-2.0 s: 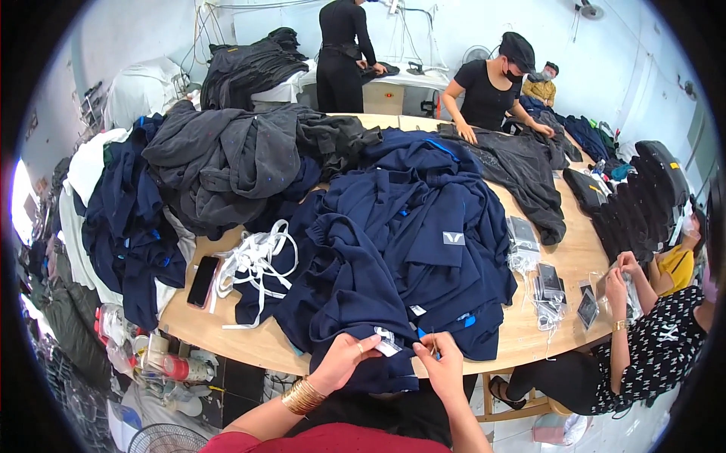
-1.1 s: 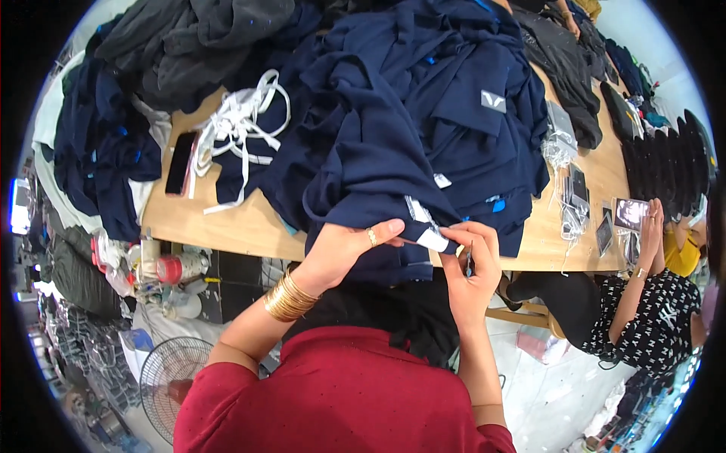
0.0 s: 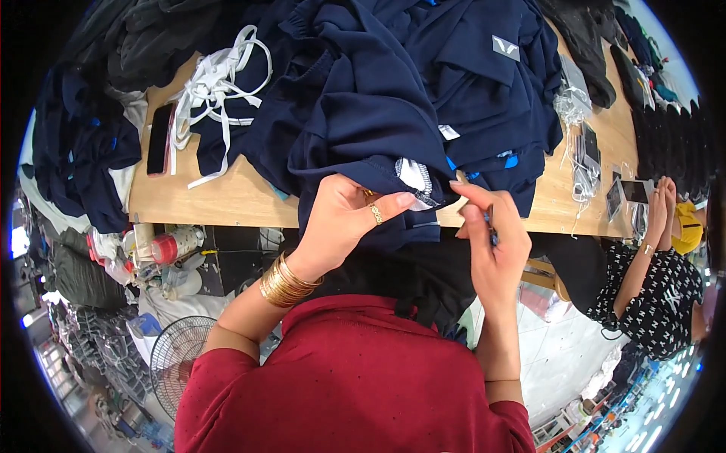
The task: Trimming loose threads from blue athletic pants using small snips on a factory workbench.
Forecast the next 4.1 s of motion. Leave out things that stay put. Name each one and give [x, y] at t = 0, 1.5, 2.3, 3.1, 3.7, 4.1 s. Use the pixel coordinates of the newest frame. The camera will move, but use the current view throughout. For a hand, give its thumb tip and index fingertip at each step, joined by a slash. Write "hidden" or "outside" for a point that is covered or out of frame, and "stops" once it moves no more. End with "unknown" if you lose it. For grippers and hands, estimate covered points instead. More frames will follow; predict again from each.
navy athletic shorts with white trim: [363, 125] [364, 128] [368, 132] [353, 126] [402, 123] [407, 135]
blue thread snips: [482, 210] [440, 210] [462, 183] [421, 166] [485, 181] [502, 189]
left hand: [407, 197]/[411, 181] [404, 199]/[408, 185] [405, 198]/[408, 184] [399, 231]/[405, 221] [349, 158]/[361, 123] [386, 187]/[383, 160]
right hand: [459, 214]/[458, 188] [419, 216]/[444, 207] [450, 197]/[458, 195] [415, 172]/[426, 155] [467, 176]/[465, 169] [485, 179]/[486, 177]

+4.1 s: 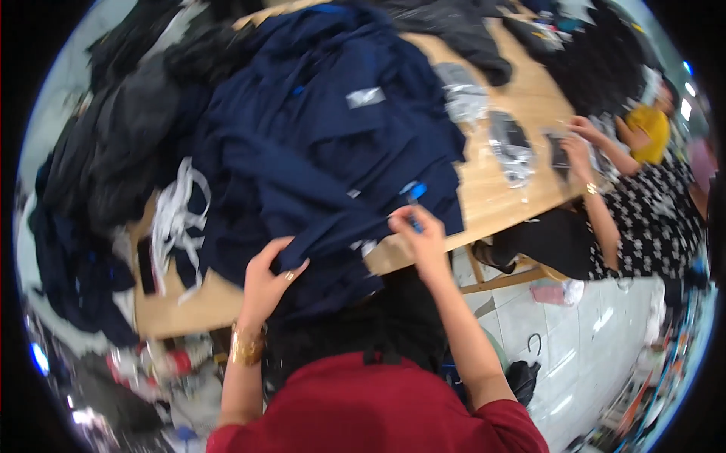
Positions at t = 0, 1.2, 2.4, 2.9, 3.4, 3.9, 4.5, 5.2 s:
navy athletic shorts with white trim: [306, 215] [316, 227] [304, 185] [302, 189] [303, 184] [302, 190] [304, 215] [307, 200]
blue thread snips: [413, 220] [508, 87] [445, 202] [439, 243] [434, 246] [498, 200] [550, 199] [519, 211]
left hand: [305, 263]/[296, 243] [236, 194]/[233, 191] [361, 244]/[368, 238] [360, 250]/[367, 237] [355, 286]/[366, 257] [240, 237]/[240, 234] [209, 238]/[210, 235] unknown
right hand: [393, 219]/[394, 217] [497, 75]/[500, 80] [419, 205]/[413, 201] [405, 241]/[403, 234] [417, 242]/[423, 230] [483, 193]/[485, 204] [537, 179]/[535, 180] unknown

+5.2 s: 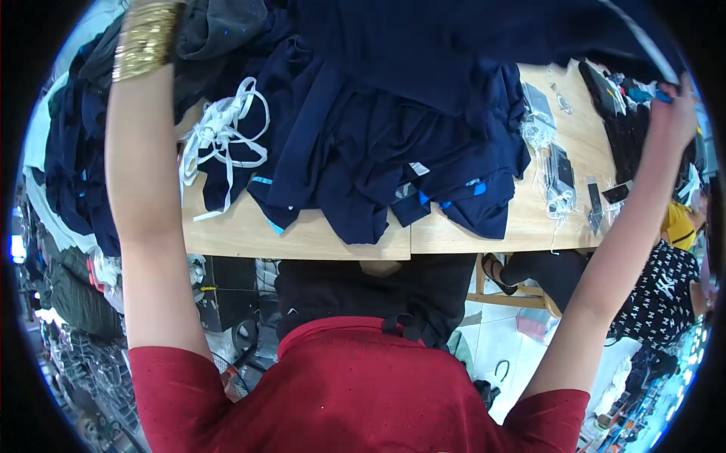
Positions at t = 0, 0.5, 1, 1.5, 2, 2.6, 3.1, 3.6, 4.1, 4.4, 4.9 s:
navy athletic shorts with white trim: [370, 156] [372, 148] [373, 172] [392, 180] [375, 173] [356, 175] [358, 178] [372, 175] [336, 211] [349, 206] [364, 108]
blue thread snips: [545, 224] [525, 225] [507, 225] [534, 184] [500, 157] [491, 102] [491, 188] [524, 183] [497, 235] [480, 184] [619, 120]

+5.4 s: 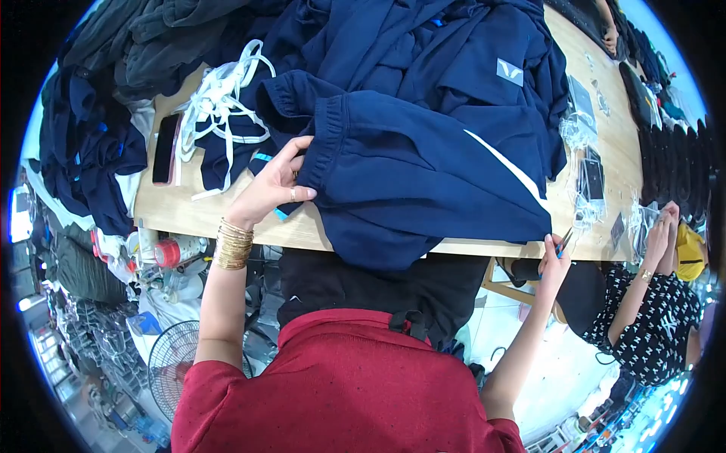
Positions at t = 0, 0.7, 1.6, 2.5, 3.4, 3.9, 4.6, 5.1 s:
navy athletic shorts with white trim: [403, 176] [398, 173] [422, 186] [502, 299] [497, 272] [487, 316] [537, 261] [543, 298]
blue thread snips: [561, 245] [540, 230] [551, 208] stops
left hand: [316, 192]/[321, 137] [351, 181]/[350, 157] [420, 151]/[426, 140] [528, 436]/[512, 414] [416, 181]/[438, 184] [545, 368]/[548, 351] [547, 197]/[561, 222] [536, 302]/[572, 273]
right hand: [547, 233]/[547, 234] [535, 221]/[542, 211] [399, 181]/[412, 150] [430, 251]/[436, 239] [547, 344]/[554, 326] [480, 305]/[488, 286] [575, 342]/[604, 329] [584, 317]/[601, 302]

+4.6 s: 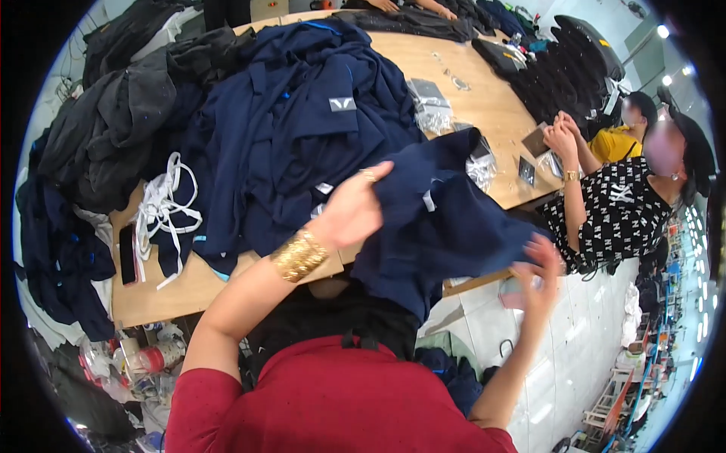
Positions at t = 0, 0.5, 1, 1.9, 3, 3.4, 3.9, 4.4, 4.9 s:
navy athletic shorts with white trim: [437, 226] [456, 249] [483, 271] [422, 161] [311, 148] [309, 160] [308, 177] stops
left hand: [391, 167]/[416, 177] [447, 254]/[456, 210] [369, 249]/[383, 219] [254, 23]/[281, 18] [232, 245]/[224, 215] [224, 262]/[215, 216] [246, 272]/[228, 233] [347, 317]/[372, 300] [530, 452]/[551, 443]
right hand: [520, 269]/[542, 241] [482, 230]/[487, 209] [642, 241]/[643, 203] [615, 105]/[611, 97] [370, 230]/[374, 203] [410, 232]/[399, 205] [416, 221]/[422, 202] [455, 146]/[468, 133] [447, 194]/[452, 185]

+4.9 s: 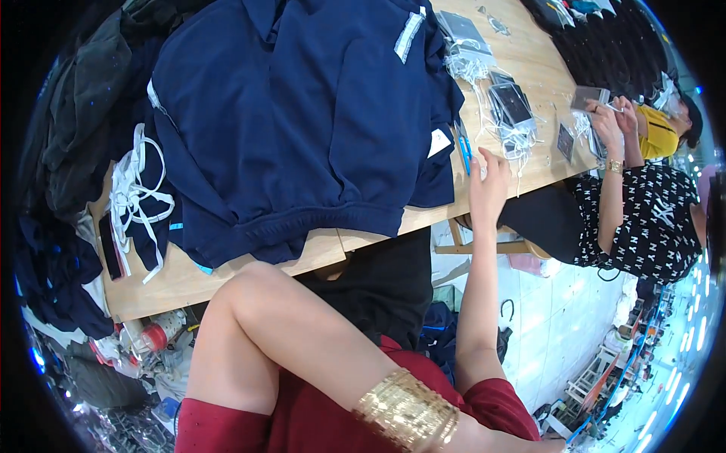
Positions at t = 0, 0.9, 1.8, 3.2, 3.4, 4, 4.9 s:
navy athletic shorts with white trim: [301, 130] [301, 130] [301, 130] [287, 124] [289, 136] [290, 141] [293, 140]
blue thread snips: [465, 149] [471, 149] [470, 142] [447, 149] [455, 134] [444, 123] [402, 258]
left hand: outside [602, 425]/[604, 417] [500, 422]/[506, 411] [237, 208]/[243, 215] [230, 205]/[248, 205] [290, 255]/[299, 233] [338, 225]/[344, 208]
right hand: [476, 160]/[483, 148] [469, 152]/[481, 142] [474, 147]/[482, 143] [423, 161]/[425, 160] [429, 143]/[430, 147] [409, 128]/[407, 133] [386, 255]/[406, 234]

